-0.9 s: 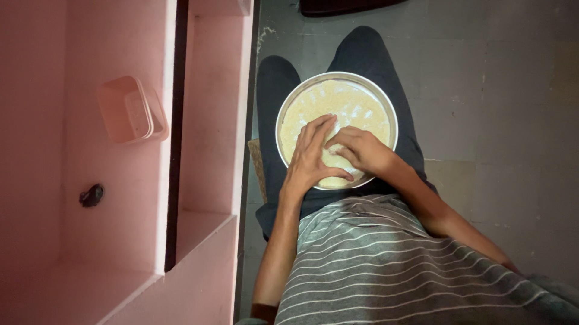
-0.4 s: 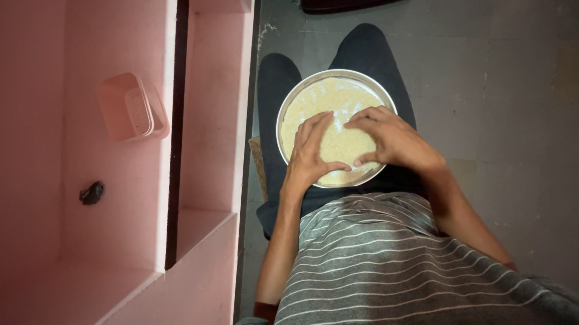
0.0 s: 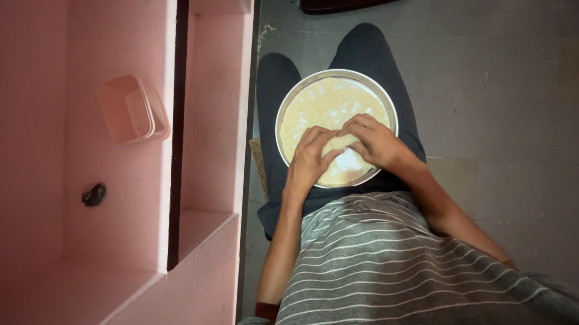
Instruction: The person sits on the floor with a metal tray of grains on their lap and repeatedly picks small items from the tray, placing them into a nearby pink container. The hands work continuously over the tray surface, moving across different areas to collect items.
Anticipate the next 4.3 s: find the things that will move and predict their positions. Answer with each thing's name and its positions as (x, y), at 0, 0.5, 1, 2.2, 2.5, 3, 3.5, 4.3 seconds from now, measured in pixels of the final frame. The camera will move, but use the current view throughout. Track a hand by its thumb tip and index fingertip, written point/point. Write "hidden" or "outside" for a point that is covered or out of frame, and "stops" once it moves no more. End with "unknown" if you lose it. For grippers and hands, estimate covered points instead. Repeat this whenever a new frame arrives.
left hand: (343, 153)/(338, 132) (337, 147)/(332, 131) (334, 143)/(332, 136) (340, 146)/(336, 136) (339, 149)/(340, 140) (338, 146)/(339, 139) (335, 139)/(329, 132) (339, 144)/(335, 136)
right hand: (349, 146)/(341, 134) (349, 131)/(349, 121) (345, 147)/(344, 136) (344, 144)/(344, 139) (344, 142)/(344, 138) (344, 141)/(346, 135) (340, 138)/(350, 134) (337, 144)/(334, 134)

